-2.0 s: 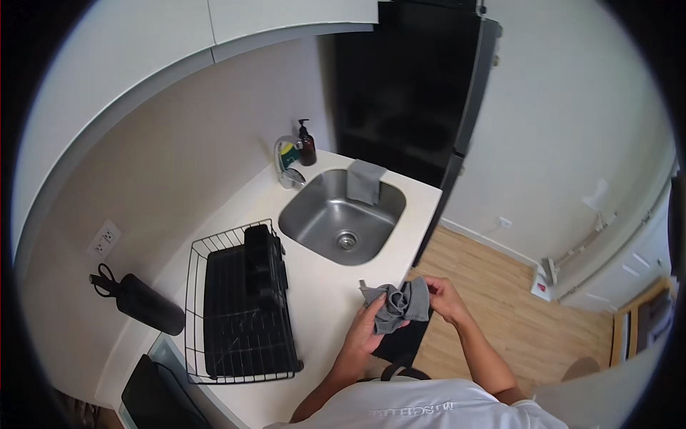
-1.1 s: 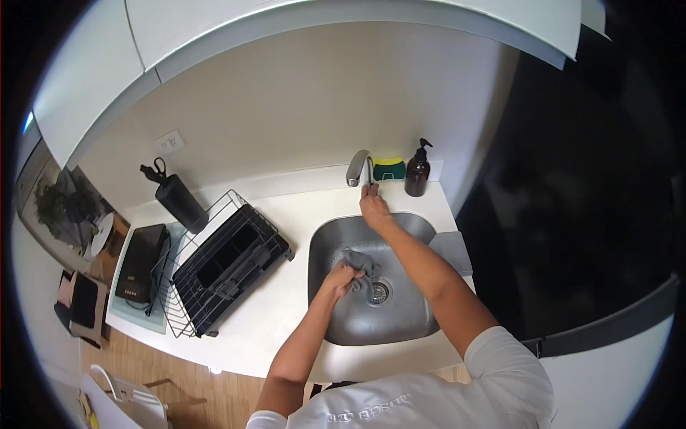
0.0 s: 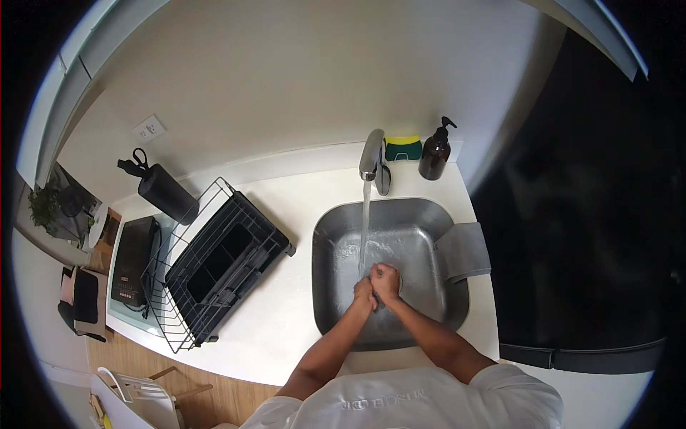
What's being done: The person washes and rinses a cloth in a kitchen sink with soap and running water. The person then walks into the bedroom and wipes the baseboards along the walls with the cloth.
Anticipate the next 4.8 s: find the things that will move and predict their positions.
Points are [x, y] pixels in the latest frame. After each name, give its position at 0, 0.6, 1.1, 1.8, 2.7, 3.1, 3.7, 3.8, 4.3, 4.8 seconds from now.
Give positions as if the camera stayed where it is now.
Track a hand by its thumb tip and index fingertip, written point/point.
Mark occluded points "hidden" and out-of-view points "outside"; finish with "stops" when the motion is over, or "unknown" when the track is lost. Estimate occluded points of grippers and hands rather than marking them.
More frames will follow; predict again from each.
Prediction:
dark gray cloth: [376, 292] [378, 277] [380, 276] [394, 270] [445, 176] [438, 181] [426, 199] [410, 209] [363, 258] [373, 263]
brown soap pump bottle: [434, 156] [434, 156] [434, 156] [432, 172] [443, 148] [441, 151] [434, 169] stops
chrome faucet lever: [383, 177] [380, 183] [380, 193] [382, 186] stops
left hand: [367, 275]/[375, 282] [360, 261]/[361, 255] [368, 257]/[369, 255] [366, 243]/[387, 248] [430, 144]/[444, 148] [429, 147]/[438, 151] [423, 170]/[429, 173] [408, 181]/[414, 184] [358, 256]/[368, 256] [368, 260]/[377, 258]
right hand: [371, 266]/[374, 271] [382, 179]/[377, 190] [385, 193]/[389, 198] [437, 175]/[449, 155] [441, 134]/[441, 134] [440, 133]/[440, 134] [450, 129]/[456, 123] [422, 181]/[437, 154] [338, 272]/[344, 251] [373, 240]/[372, 243]

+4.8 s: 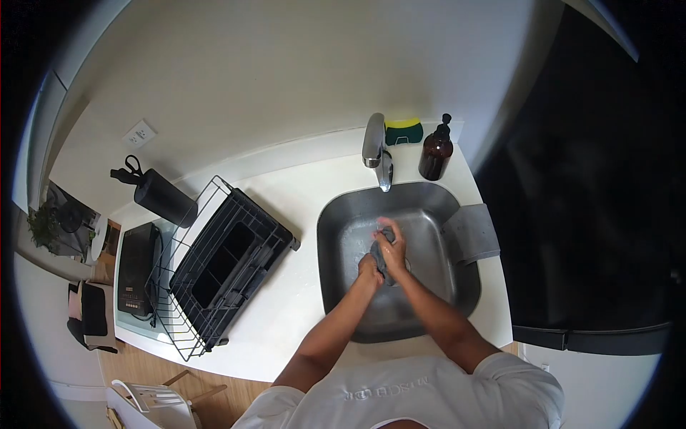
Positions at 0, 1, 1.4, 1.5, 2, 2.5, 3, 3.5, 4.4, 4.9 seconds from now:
dark gray cloth: [381, 252] [371, 253] [365, 256] [366, 257] [367, 258] [371, 239] [385, 235] [386, 256] [360, 245] [377, 250]
light gray folded cloth: [472, 234] [472, 234] [471, 232] [478, 233] [531, 307] [504, 309] stops
left hand: [376, 249]/[384, 246] [360, 226]/[360, 226] [349, 246]/[347, 243] [351, 245]/[351, 245] [351, 244]/[351, 242] [354, 223]/[357, 218] [378, 210]/[373, 221] [378, 238]/[373, 238] [364, 232]/[367, 240] [353, 234]/[361, 240]
right hand: [380, 228]/[379, 232] [386, 255]/[385, 249] [478, 233]/[484, 229] [485, 235]/[489, 232] [513, 334]/[522, 323] [394, 190]/[393, 199] [379, 156]/[376, 166] [380, 158]/[378, 171] [352, 242]/[359, 238] [385, 228]/[388, 229]

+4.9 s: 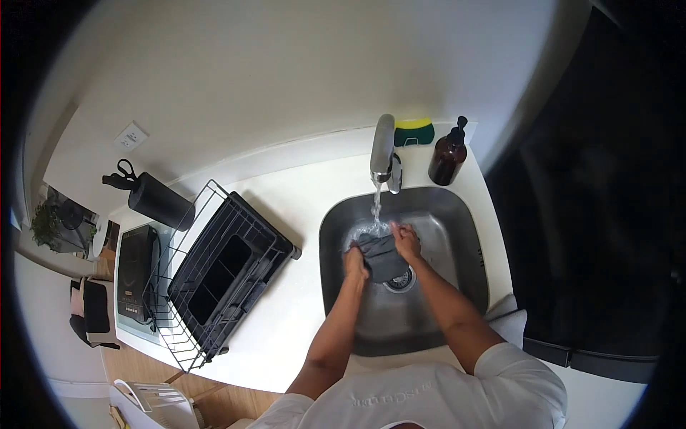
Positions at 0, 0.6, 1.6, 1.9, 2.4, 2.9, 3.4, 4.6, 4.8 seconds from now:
dark gray cloth: [382, 257] [367, 248] [367, 240] [382, 233] [391, 249] [394, 257] [398, 236] [412, 243] [408, 286]
left hand: [357, 241]/[366, 246] [363, 241]/[372, 240] [362, 216]/[373, 220] [368, 223]/[367, 223] [415, 271]/[416, 268] [409, 268]/[412, 264] [397, 255]/[400, 251] [406, 243]/[411, 214] [406, 248]/[409, 250]
right hand: [391, 233]/[393, 234] [357, 246]/[359, 241] [362, 258]/[357, 244] [377, 215]/[375, 216] [365, 247]/[376, 251] [372, 243]/[377, 245] [392, 212]/[401, 218] [437, 215]/[433, 211] [468, 165]/[464, 159]

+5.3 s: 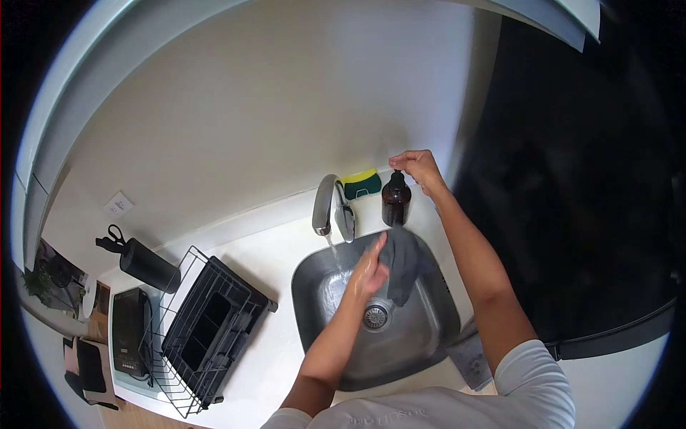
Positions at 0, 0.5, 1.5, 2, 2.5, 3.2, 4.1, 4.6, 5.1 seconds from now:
dark gray cloth: [404, 263] [398, 204] [340, 282] [347, 296] [330, 294] [365, 264] [330, 289] [423, 257] [362, 342]
brown soap pump bottle: [396, 201] [398, 179] [395, 201] stops
left hand: [383, 238]/[393, 237] [379, 178]/[386, 179] [339, 273]/[342, 281] [334, 279]/[339, 284] [331, 284]/[338, 292] [321, 290]/[324, 289] [314, 319]/[310, 303] [345, 275]/[347, 270] [345, 256]/[348, 255]
right hand: [393, 165]/[392, 162] [394, 166]/[393, 164] [327, 271]/[338, 271] [348, 288]/[339, 267] [320, 289]/[326, 285] [375, 246]/[381, 246] [331, 313]/[324, 308] [426, 283]/[422, 276] [354, 371]/[341, 363]

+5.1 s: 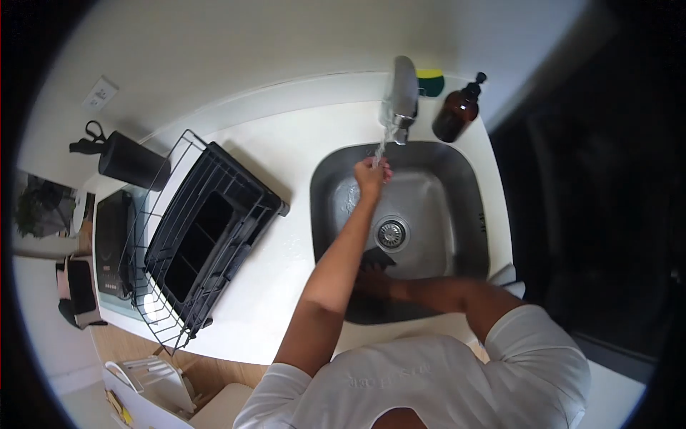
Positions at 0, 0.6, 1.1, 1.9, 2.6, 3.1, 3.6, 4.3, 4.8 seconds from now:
dark gray cloth: [375, 263] [374, 206] [360, 193] [443, 166] [384, 284] [450, 185] [391, 265] [377, 185] [373, 204]
left hand: [381, 159]/[385, 159] [351, 251]/[359, 227] [330, 251]/[330, 214] [370, 175]/[375, 171] [381, 162]/[384, 166] [380, 164]/[378, 162] [365, 178]/[368, 176] [357, 174]/[372, 172] [362, 184]/[376, 182]
right hand: [361, 295]/[348, 283] [370, 202]/[367, 195] [370, 178]/[370, 171] [439, 173]/[441, 164] [415, 291]/[404, 290] [464, 220]/[461, 212] [382, 247]/[378, 238] [376, 167]/[373, 166] [371, 185]/[375, 181]

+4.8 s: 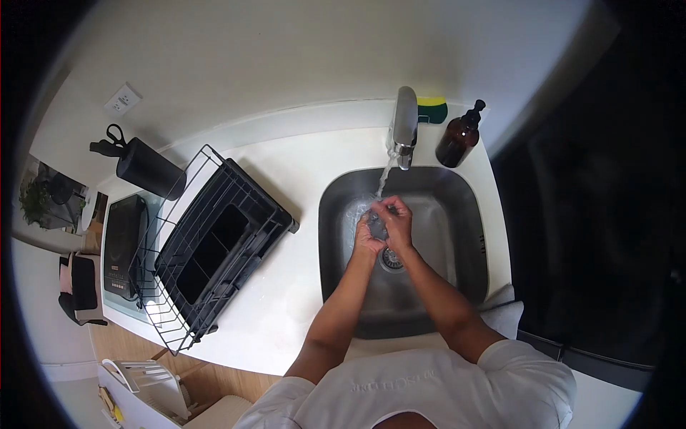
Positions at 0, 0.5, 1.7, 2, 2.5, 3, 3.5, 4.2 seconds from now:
left hand: [368, 206]/[381, 204] [409, 254]/[411, 252] [375, 202]/[376, 197] [384, 200]/[381, 202] [383, 207]/[377, 208] [382, 230]/[376, 227] [379, 229]/[381, 225] [371, 247]/[365, 227]
right hand: [375, 207]/[380, 204] [368, 223]/[371, 230] [398, 164]/[395, 167] [397, 146]/[396, 158] [396, 146]/[397, 156] [396, 144]/[397, 156] [395, 159]/[394, 170] [386, 230]/[377, 213]

